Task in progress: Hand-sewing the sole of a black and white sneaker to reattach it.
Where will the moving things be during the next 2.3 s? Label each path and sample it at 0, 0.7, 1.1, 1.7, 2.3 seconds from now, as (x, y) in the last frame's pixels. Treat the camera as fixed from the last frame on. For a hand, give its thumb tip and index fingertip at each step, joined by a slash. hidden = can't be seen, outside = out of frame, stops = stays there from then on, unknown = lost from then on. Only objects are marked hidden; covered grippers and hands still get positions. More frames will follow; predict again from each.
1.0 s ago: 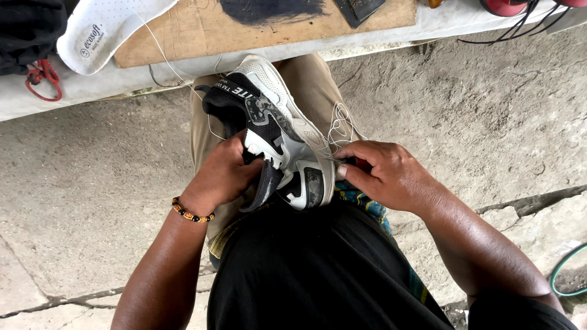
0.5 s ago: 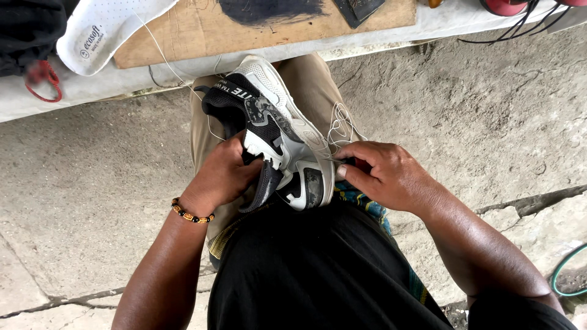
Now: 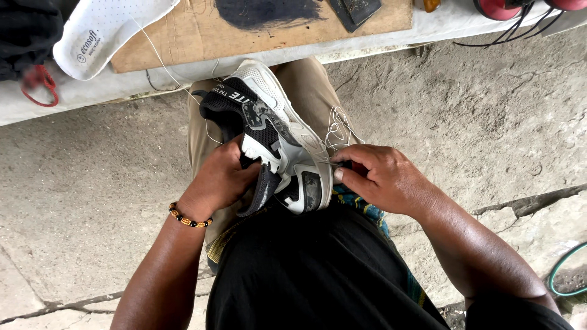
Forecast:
left hand: (268, 162)/(262, 150) (268, 164)/(264, 152) (269, 163)/(266, 150) (269, 164)/(266, 150) (247, 168)/(248, 145)

